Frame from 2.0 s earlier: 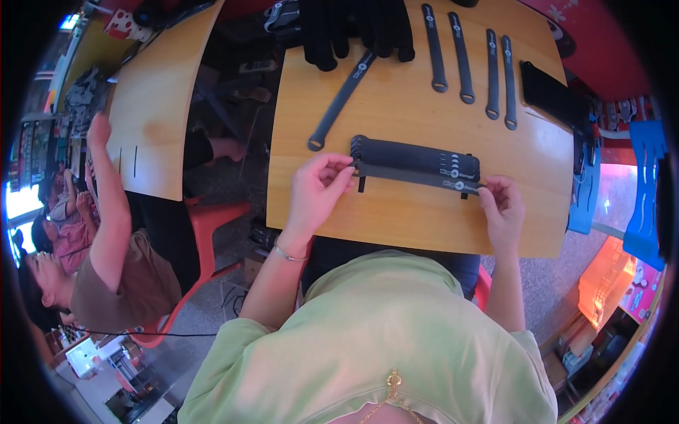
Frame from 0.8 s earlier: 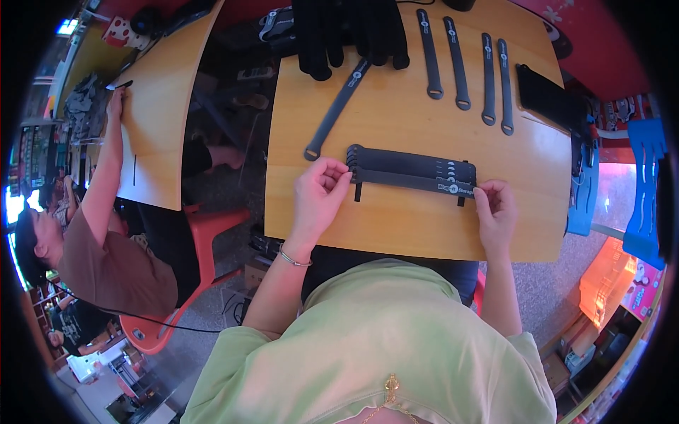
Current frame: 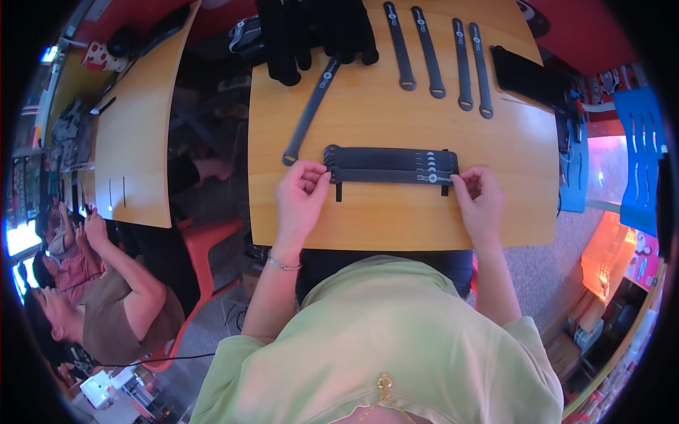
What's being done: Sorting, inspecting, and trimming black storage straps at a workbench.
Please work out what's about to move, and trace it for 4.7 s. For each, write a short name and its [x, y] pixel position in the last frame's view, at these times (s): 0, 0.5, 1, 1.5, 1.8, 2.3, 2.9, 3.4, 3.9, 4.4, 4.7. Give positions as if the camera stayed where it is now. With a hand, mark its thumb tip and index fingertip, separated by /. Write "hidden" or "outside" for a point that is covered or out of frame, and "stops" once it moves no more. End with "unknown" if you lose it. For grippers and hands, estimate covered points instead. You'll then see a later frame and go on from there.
left hand: [330, 173]/[326, 170] [328, 173]/[325, 171] [329, 173]/[325, 171] [329, 173]/[325, 171] [328, 172]/[324, 171] [328, 172]/[325, 169] [328, 172]/[325, 170] [328, 173]/[322, 163] [364, 193]/[362, 152] [404, 207]/[401, 160] [304, 139]/[264, 112]
right hand: [457, 175]/[466, 174] [456, 173]/[467, 174] [456, 172]/[467, 173] [455, 173]/[467, 174] [455, 173]/[466, 174] [455, 172]/[466, 172] [454, 173]/[465, 173] [454, 174]/[462, 172] [448, 186]/[466, 152] [418, 212]/[428, 160] [423, 206]/[436, 157]

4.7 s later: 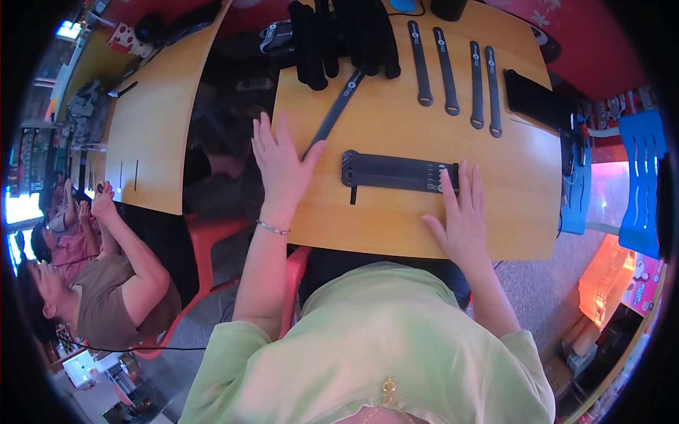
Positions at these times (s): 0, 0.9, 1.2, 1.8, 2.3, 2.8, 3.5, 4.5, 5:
black storage strap with white logo: [335, 111] [310, 249] [366, 245] [405, 205] [408, 193] [405, 188] stops
left hand: [325, 142]/[290, 112] [262, 251]/[264, 238] [311, 236]/[319, 227] [350, 205]/[359, 192] [344, 190]/[345, 182] [344, 183]/[342, 177] [343, 182]/[342, 178] unknown
right hand: [431, 215]/[447, 169] [341, 248]/[314, 199] [404, 265]/[403, 240] [465, 208]/[462, 196] [473, 198]/[473, 189] [472, 194]/[472, 187] [471, 194]/[473, 188] [465, 192]/[472, 190] unknown

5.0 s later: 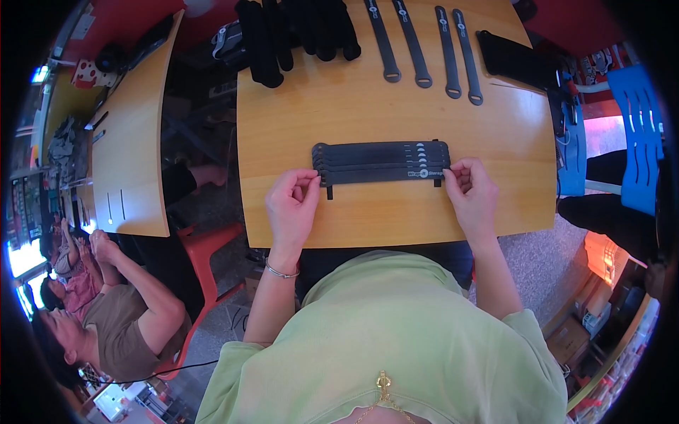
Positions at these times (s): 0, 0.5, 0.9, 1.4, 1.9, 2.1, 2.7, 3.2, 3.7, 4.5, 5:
black storage strap with white logo: [383, 37] [383, 37] [383, 37] [383, 37] [383, 37] [383, 37] [375, 37] [405, 79] [394, 189] [387, 181] [385, 180]
left hand: [318, 178]/[316, 174] [317, 178]/[315, 174] [318, 178]/[315, 175] [319, 178]/[315, 174] [418, 217]/[408, 162] [419, 218]/[411, 163] [391, 182]/[391, 150] [383, 143]/[376, 119] [336, 205]/[344, 190] [323, 184]/[320, 178] [321, 183]/[320, 178]

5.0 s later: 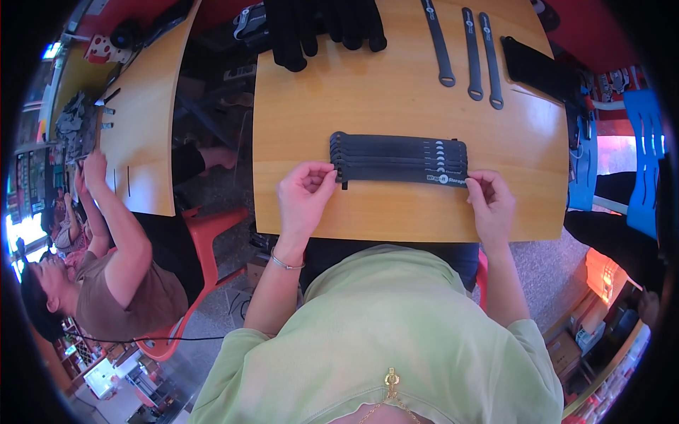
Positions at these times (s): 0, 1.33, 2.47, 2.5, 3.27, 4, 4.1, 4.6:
black storage strap with white logo: [439, 40] [439, 40] [439, 40] [439, 40] [441, 70] [406, 197] [401, 192] [400, 182]
left hand: [335, 172]/[334, 166] [334, 171]/[332, 166] [332, 169]/[328, 162] [328, 171]/[325, 163] [396, 181]/[376, 136] [341, 200]/[349, 187] [336, 194]/[342, 182] [336, 181]/[333, 176]
right hand: [471, 179]/[474, 172] [467, 175]/[475, 172] [476, 160]/[483, 156] [477, 147]/[483, 143] [419, 110]/[418, 108] [473, 194]/[470, 183] [470, 192]/[467, 178] [470, 186]/[472, 178]

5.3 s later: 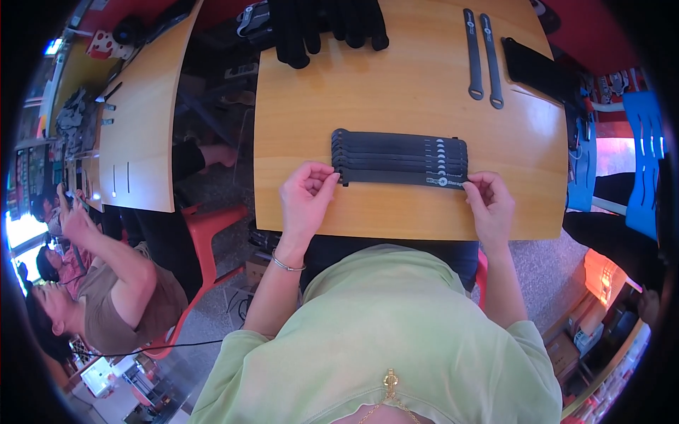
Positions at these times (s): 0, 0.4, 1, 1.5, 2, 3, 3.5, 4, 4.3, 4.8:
black storage strap with white logo: [474, 53] [474, 53] [474, 53] [474, 53] [469, 49] [405, 193] [402, 184] stops
left hand: [339, 173]/[334, 170] [339, 173]/[335, 170] [338, 172]/[334, 169] [339, 172]/[335, 168] [340, 163]/[333, 152] [343, 193]/[348, 181] [337, 179]/[336, 175] stops
right hand: [470, 182]/[473, 176] [467, 180]/[473, 175] [465, 178]/[472, 176] [466, 177]/[473, 174] [472, 56]/[485, 49] [472, 195]/[468, 183] [470, 186]/[474, 180] unknown

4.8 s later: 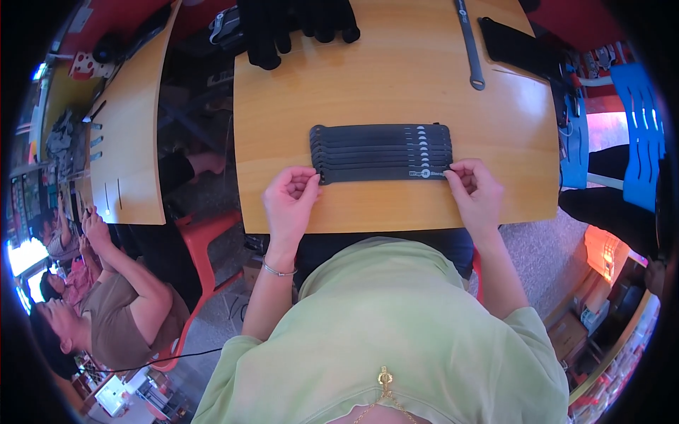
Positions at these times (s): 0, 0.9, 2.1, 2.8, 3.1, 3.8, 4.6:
black storage strap with white logo: [470, 41] [470, 41] [454, 57] [393, 191] [385, 191] [383, 181] [382, 178]
left hand: [319, 174]/[317, 170] [319, 175]/[317, 171] [364, 171]/[353, 144] [330, 199]/[339, 186] [320, 196]/[320, 184] [322, 181]/[320, 175] [321, 180]/[318, 175]
right hand: [452, 171]/[458, 165] [450, 169]/[457, 166] [442, 80]/[445, 71] [466, 183]/[462, 176] [461, 186]/[460, 174] [457, 181]/[458, 171] [453, 179]/[458, 170]

